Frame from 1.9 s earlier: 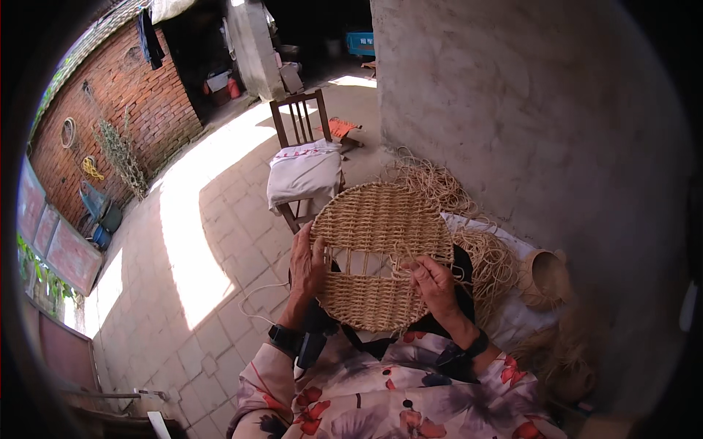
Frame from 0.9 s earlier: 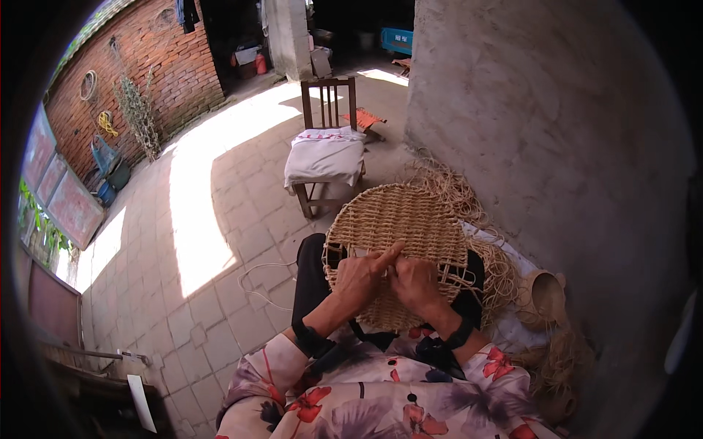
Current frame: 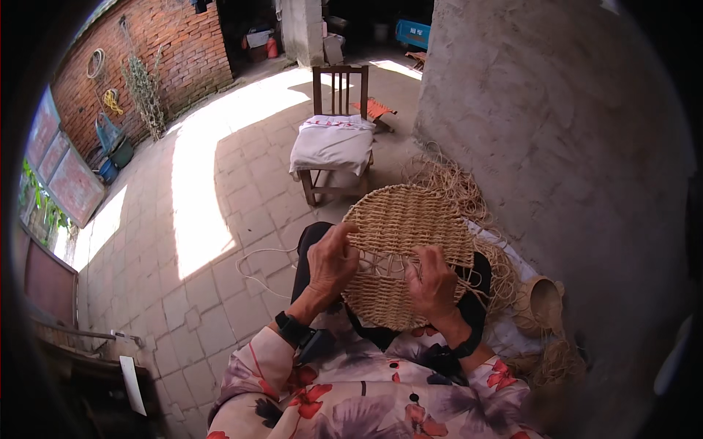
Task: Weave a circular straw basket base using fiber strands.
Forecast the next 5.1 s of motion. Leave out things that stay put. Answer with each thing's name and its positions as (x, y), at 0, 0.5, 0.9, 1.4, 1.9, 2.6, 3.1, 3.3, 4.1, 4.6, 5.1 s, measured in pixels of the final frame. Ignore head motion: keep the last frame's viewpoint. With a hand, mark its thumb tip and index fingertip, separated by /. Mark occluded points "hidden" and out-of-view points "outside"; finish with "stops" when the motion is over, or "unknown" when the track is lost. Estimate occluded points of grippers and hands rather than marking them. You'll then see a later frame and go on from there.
long straw fiber strand: (382, 263) (364, 259) (367, 257) (308, 260) (340, 259) (350, 265) (356, 266) (357, 266) (358, 265) (331, 260) (295, 273)
left hand: (350, 250)/(355, 233) (346, 257)/(350, 229) (353, 265)/(371, 237) (193, 240)/(192, 222) (284, 249)/(279, 254) (323, 268)/(323, 259) (324, 266)/(319, 266) (324, 267)/(320, 269) (324, 268)/(319, 269) (247, 249)/(242, 253) (131, 281)/(127, 282)
right hand: (408, 264)/(413, 255) (378, 259)/(377, 255) (373, 262)/(375, 258) (412, 313)/(413, 311) (410, 314)/(411, 310) (457, 312)/(456, 314) (466, 285)/(462, 293) (465, 287)/(462, 290) (470, 284)/(476, 285) (461, 287)/(473, 287) (465, 285)/(467, 280)

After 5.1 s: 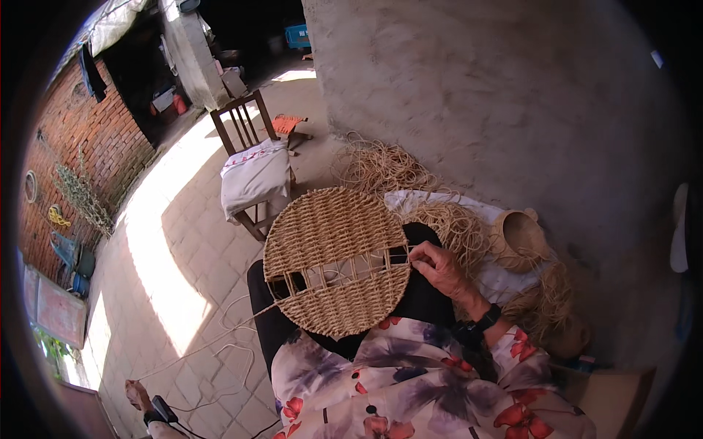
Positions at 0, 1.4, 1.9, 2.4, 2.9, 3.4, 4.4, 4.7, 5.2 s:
round woven straw basket base: (336, 261) (336, 261) (336, 261) (337, 262) (336, 261) (335, 261) (327, 266) (329, 266) (324, 269)
long straw fiber strand: (257, 315) (272, 307) (272, 304) (272, 305) (272, 305) (282, 300) (280, 297) (285, 289) (261, 301)
left hand: (137, 378)/(134, 380) (356, 290)/(364, 274) (367, 279)/(366, 277) (366, 281)/(367, 276) (365, 280)/(360, 277) (279, 303)/(271, 293) (271, 297)/(273, 295) (285, 291)/(281, 289) (291, 292)/(297, 289)
right hand: (415, 263)/(414, 258) (393, 272)/(383, 267) (390, 272)/(389, 269) (387, 274)/(387, 268) (388, 276)/(378, 272) (378, 281)/(363, 276) (326, 286)/(319, 284) (301, 287)/(293, 286) (306, 284)/(286, 278)

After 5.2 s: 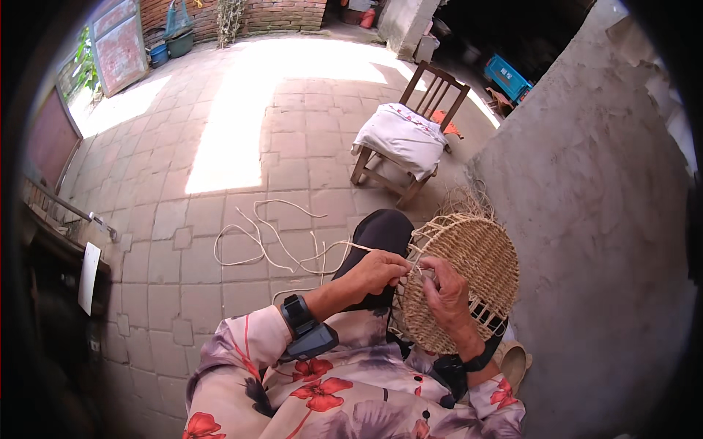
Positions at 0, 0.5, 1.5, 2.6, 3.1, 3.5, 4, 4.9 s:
long straw fiber strand: (373, 251) (380, 255) (417, 263) (397, 259) (402, 261) (407, 263) (409, 267) (408, 278)
left hand: (408, 271)/(411, 272) (407, 272)/(410, 273) (409, 272)/(403, 264) (386, 231)/(388, 226) (392, 247)/(394, 243) (391, 256)/(391, 252) (390, 263)/(391, 255) (387, 271)/(381, 263)
right hand: (429, 278)/(424, 261) (425, 277)/(418, 254) (449, 282)/(443, 276) (428, 281)/(432, 278) (428, 282)/(436, 274) (438, 284)/(441, 272) (440, 293)/(446, 278) (437, 298)/(440, 287)

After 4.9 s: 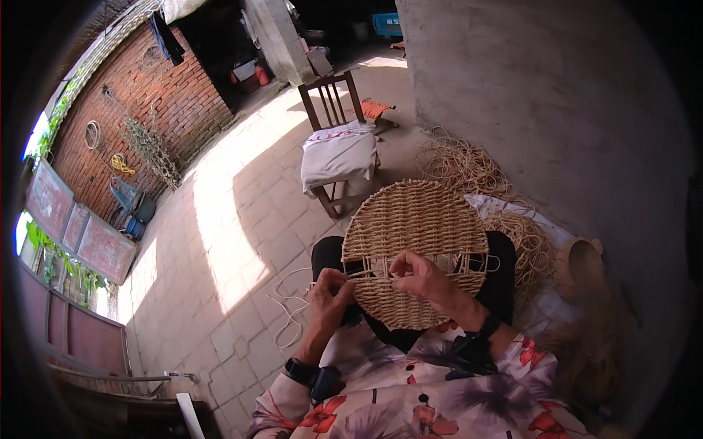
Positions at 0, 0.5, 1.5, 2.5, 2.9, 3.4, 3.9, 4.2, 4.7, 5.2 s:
long straw fiber strand: (365, 280) (363, 272) (402, 264) (426, 260) (451, 267) (433, 271) (435, 265) (435, 265) (435, 273) (429, 271)
left hand: (351, 284)/(344, 281) (336, 276)/(331, 272) (390, 272)/(393, 265) (399, 266)/(400, 256) (429, 268)/(431, 261) (419, 279)/(419, 275) (426, 276)/(426, 272) (425, 276)/(428, 271) (417, 277)/(421, 273) (410, 277)/(415, 274)
right hand: (395, 282)/(393, 270) (458, 256)/(454, 263) (421, 263)/(420, 255) (468, 268)/(467, 258) (484, 275)/(490, 273) (450, 272)/(455, 268) (451, 266)/(447, 256) (450, 270)/(439, 241) (456, 269)/(444, 241) (443, 269)/(436, 236)

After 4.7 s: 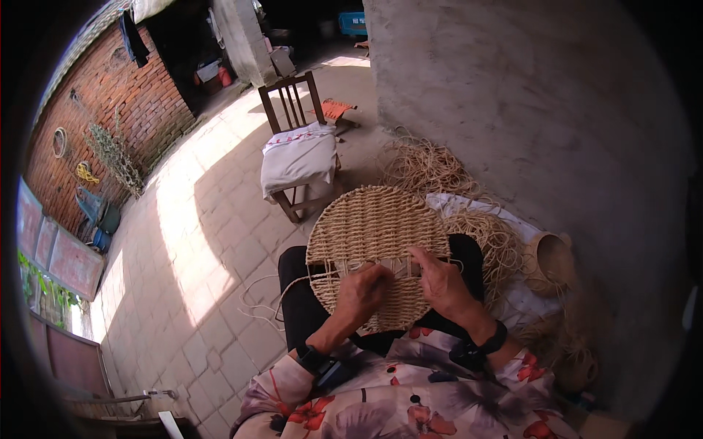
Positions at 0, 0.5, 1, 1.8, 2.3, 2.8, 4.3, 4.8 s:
long straw fiber strand: (403, 278) (397, 276) (398, 277) (433, 262) (437, 263) (438, 267) (417, 272) (418, 271)
left hand: (385, 283)/(389, 278) (377, 283)/(382, 279) (375, 281)/(379, 272) (430, 265)/(429, 260) (425, 269)/(427, 267) (433, 274)/(437, 257) (392, 292)/(397, 277) (387, 298)/(390, 295)
right hand: (425, 273)/(412, 245) (411, 273)/(402, 240) (424, 274)/(421, 253) (439, 262)/(441, 259) (446, 269)/(447, 265) (443, 282)/(443, 274) (451, 269)/(455, 268) (448, 271)/(453, 267)

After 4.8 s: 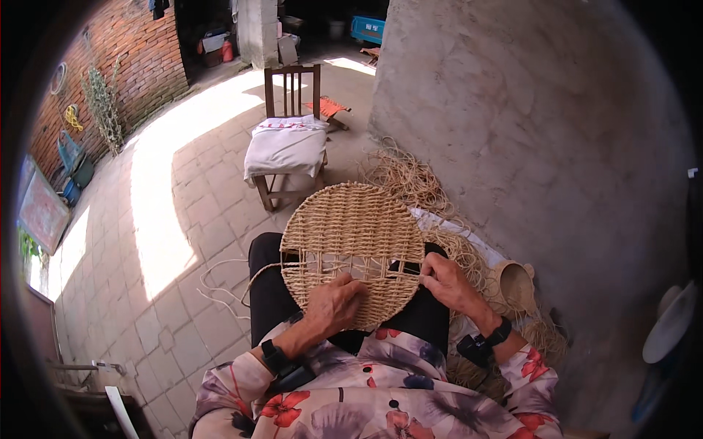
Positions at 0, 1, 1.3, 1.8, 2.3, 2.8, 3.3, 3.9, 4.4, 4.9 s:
left hand: (361, 297)/(364, 294) (364, 296)/(365, 293) (365, 296)/(366, 294) (365, 298)/(366, 295) (363, 300)/(364, 297) (355, 272)/(359, 268) (360, 266)/(359, 266) (384, 316)/(409, 300) (349, 322)/(356, 312) (368, 277)/(371, 261)
right hand: (424, 279)/(429, 275) (434, 282)/(445, 283) (444, 279)/(453, 289) (452, 277)/(462, 284) (462, 275)/(465, 283) (430, 280)/(441, 284) (425, 281)/(435, 284) (438, 255)/(439, 252) (360, 274)/(366, 268) (432, 281)/(438, 279)

